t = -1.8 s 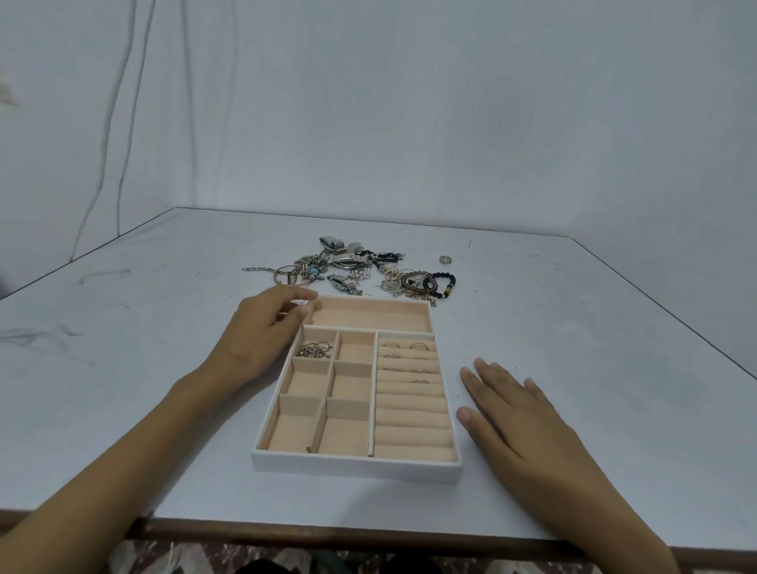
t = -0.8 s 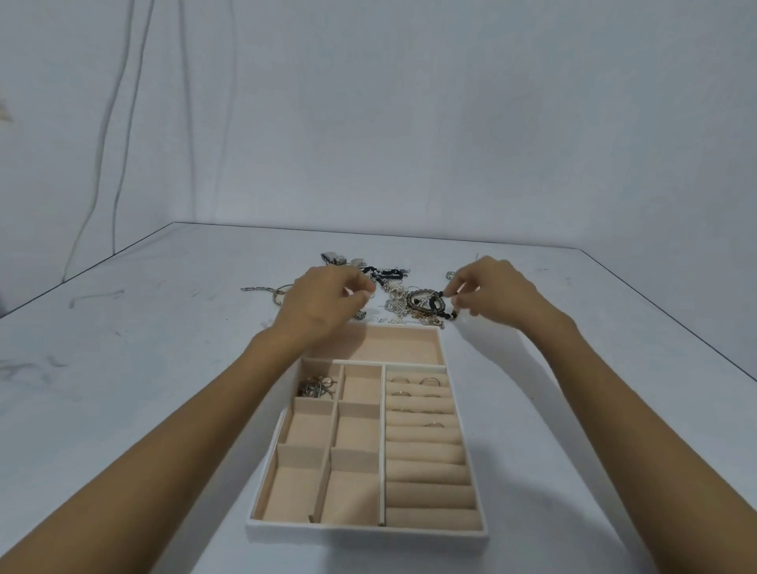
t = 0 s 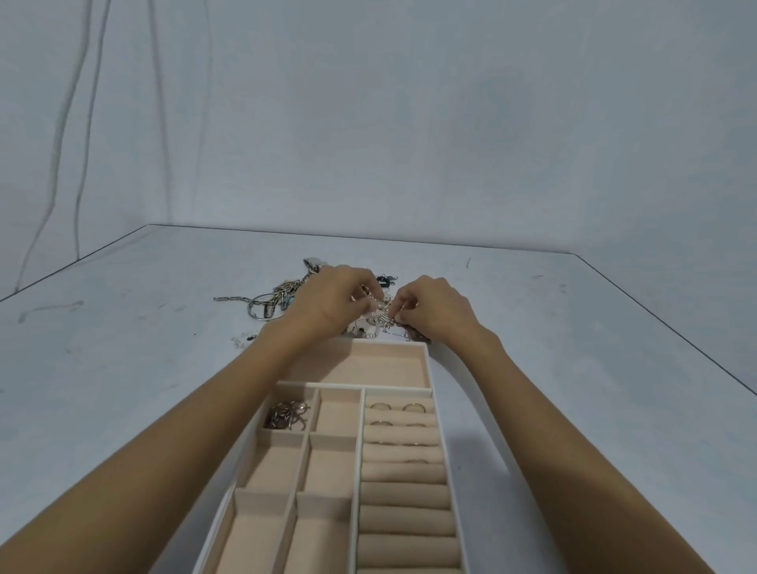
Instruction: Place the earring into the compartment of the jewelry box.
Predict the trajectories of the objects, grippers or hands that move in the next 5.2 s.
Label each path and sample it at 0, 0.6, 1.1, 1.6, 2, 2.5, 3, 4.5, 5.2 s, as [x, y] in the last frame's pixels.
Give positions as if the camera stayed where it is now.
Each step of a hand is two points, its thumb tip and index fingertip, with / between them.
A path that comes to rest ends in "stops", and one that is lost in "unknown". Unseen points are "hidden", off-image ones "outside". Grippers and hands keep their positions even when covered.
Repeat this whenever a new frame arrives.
thin gold hoop earring: [377, 304] [364, 257] [363, 271] [358, 283] [359, 285] [349, 293] [332, 293] [339, 421] [330, 420]
ornate earring with black center: hidden hidden hidden hidden [357, 317] [381, 289] [389, 269] [368, 318] [348, 357]
left hand: [375, 302]/[379, 297] [358, 242]/[358, 232] [361, 256]/[361, 242] [362, 268]/[355, 259] [361, 270]/[348, 266] [351, 281]/[336, 272] [332, 279]/[322, 269] [347, 409]/[347, 388] [258, 361]/[267, 340]
right hand: [402, 316]/[389, 320] [391, 289]/[392, 290] [392, 266]/[395, 264] [364, 320]/[362, 313] [352, 311]/[360, 314] [390, 281]/[388, 284] [396, 268]/[397, 259] [378, 303]/[368, 294] [344, 341]/[339, 326]

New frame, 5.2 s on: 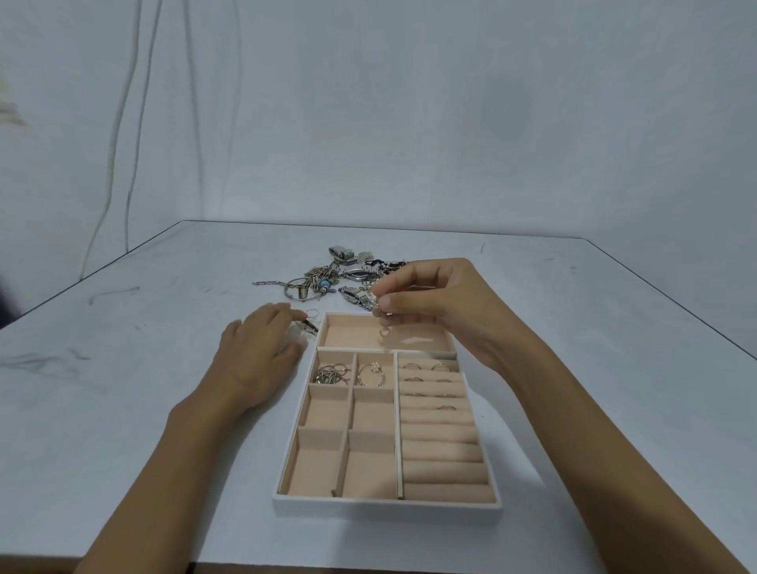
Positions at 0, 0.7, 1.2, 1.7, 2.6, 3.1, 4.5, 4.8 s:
ornate earring with black center: [383, 323] [372, 363] [373, 369] stops
silver fan-shaped earring: hidden hidden hidden hidden hidden hidden [386, 306] [389, 280]
left hand: [301, 332]/[305, 316] [305, 335]/[306, 311] [305, 335]/[305, 310] [304, 335]/[305, 310] [356, 292]/[368, 284] [390, 289]/[401, 286] [351, 269]/[349, 265] [348, 269]/[347, 264]
right hand: [382, 307]/[376, 295] [373, 354]/[365, 342] [373, 356]/[365, 344] [392, 345]/[374, 327] [436, 291]/[431, 283] [404, 306]/[403, 298] [384, 310]/[380, 298] [393, 288]/[392, 270]

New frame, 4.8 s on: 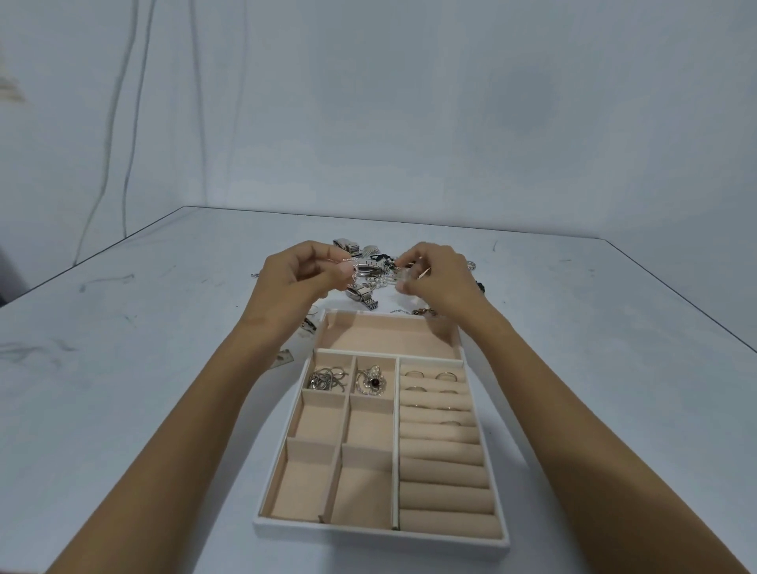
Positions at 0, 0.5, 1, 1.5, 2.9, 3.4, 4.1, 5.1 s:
silver wire loop earring: [352, 271] [308, 275] [292, 293] [299, 299] [329, 398] [332, 420] [323, 424] [323, 424]
silver fan-shaped earring: [394, 278] [394, 254] [367, 415] [364, 426] stops
left hand: [349, 265]/[349, 260] [309, 274]/[308, 267] [288, 291]/[287, 282] [293, 299]/[293, 292] [331, 399]/[332, 390] [341, 424]/[343, 406] [312, 325]/[322, 321] [359, 283]/[368, 281]
right hand: [399, 286]/[398, 267] [399, 263]/[411, 257] [365, 409]/[366, 398] [356, 420]/[353, 414] [495, 404]/[491, 360] [493, 405]/[491, 358] [491, 398]/[494, 389] [420, 266]/[410, 269]

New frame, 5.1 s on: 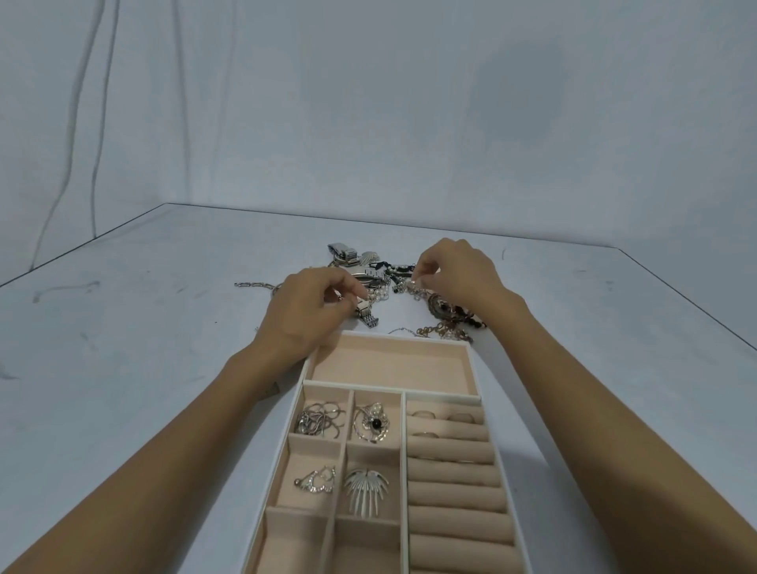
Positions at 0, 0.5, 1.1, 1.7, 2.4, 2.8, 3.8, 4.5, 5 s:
silver filigree earring: hidden [416, 282] [409, 270] [380, 258] [314, 349] [324, 465] [317, 478] stops
twisted gold hoop earring: [414, 286] [431, 278] [433, 271] [415, 277] [390, 306] [392, 310] [314, 464] outside outside
left hand: [358, 298]/[368, 296] [416, 279]/[422, 271] [411, 265]/[417, 261] [371, 257]/[386, 251] [299, 354]/[308, 360] [322, 468]/[320, 465] [277, 407]/[267, 353] [267, 421]/[269, 353] [269, 419]/[269, 353]
right hand: [426, 278]/[415, 280] [446, 280]/[433, 279] [447, 273]/[437, 271] [421, 278]/[417, 275] [404, 309]/[400, 304] [407, 316]/[400, 308] [327, 478]/[320, 451] [289, 559]/[267, 568] [407, 304]/[387, 296]

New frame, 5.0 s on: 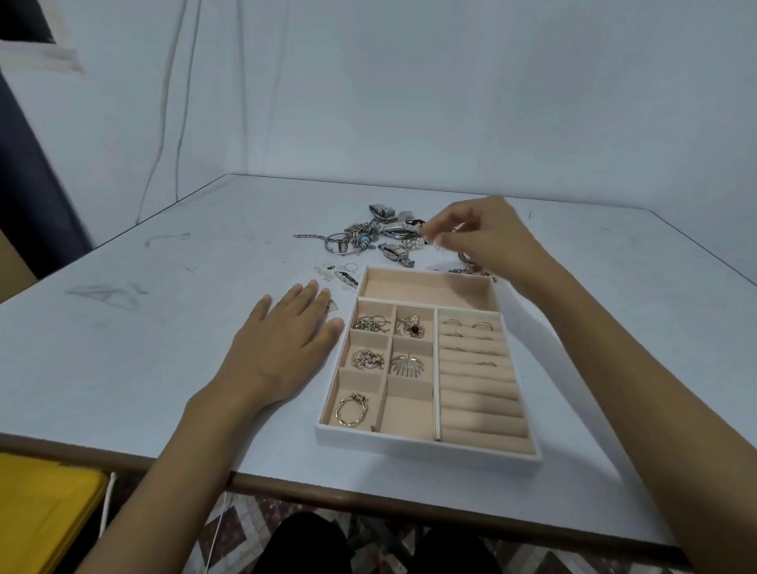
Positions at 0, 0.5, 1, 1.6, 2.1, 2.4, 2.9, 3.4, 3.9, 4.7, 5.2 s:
looped earring with black stone: hidden [466, 248] [482, 233] [469, 188] [446, 194] [426, 196] [411, 179] [404, 185] [400, 186] [378, 212] [369, 231]
small dark stud earring: hidden hidden hidden hidden hidden hidden hidden hidden [482, 241] [456, 223] [407, 395]
left hand: [335, 319]/[328, 281] [338, 318]/[329, 278] [347, 291]/[340, 271] [459, 217]/[452, 198] [439, 194]/[448, 202] [419, 199]/[428, 207] [405, 179]/[415, 185] [397, 185]/[408, 191] [394, 187]/[403, 193] [375, 210]/[383, 219] [367, 230]/[370, 242]
right hand: [439, 240]/[424, 233] [483, 249]/[468, 249] [481, 228]/[481, 218] [476, 180]/[475, 167] [452, 194]/[455, 179] [476, 213]/[474, 205] [488, 246]/[472, 247] [484, 248]/[471, 247] [485, 236]/[479, 237] [457, 223]/[455, 225] [409, 399]/[402, 380]

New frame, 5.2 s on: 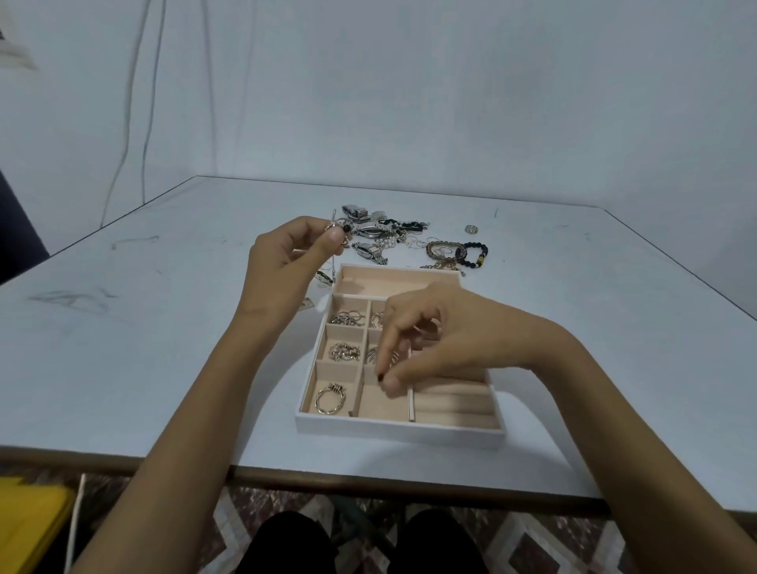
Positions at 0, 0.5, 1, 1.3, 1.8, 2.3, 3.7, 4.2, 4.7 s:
looped earring with black stone: [342, 228] [343, 230] [362, 251] [397, 333] [386, 400] stops
small dark stud earring: [381, 378] [376, 404] stops
small thin silver earring: hidden hidden hidden hidden hidden hidden [449, 242] [446, 245] [450, 209]
left hand: [341, 228]/[343, 239] [341, 231]/[344, 242] [359, 253]/[364, 261] [393, 340]/[398, 346] [389, 383]/[390, 386] [391, 378]/[390, 383] [318, 275]/[337, 266] [320, 276]/[336, 267] [315, 265]/[334, 252]
right hand: [385, 385]/[377, 368] [379, 392]/[366, 379] [495, 349]/[496, 319] [495, 348]/[498, 314] [495, 346]/[498, 313] [495, 347]/[498, 312] [459, 240]/[451, 239] [451, 248]/[447, 246] [459, 200]/[455, 199]

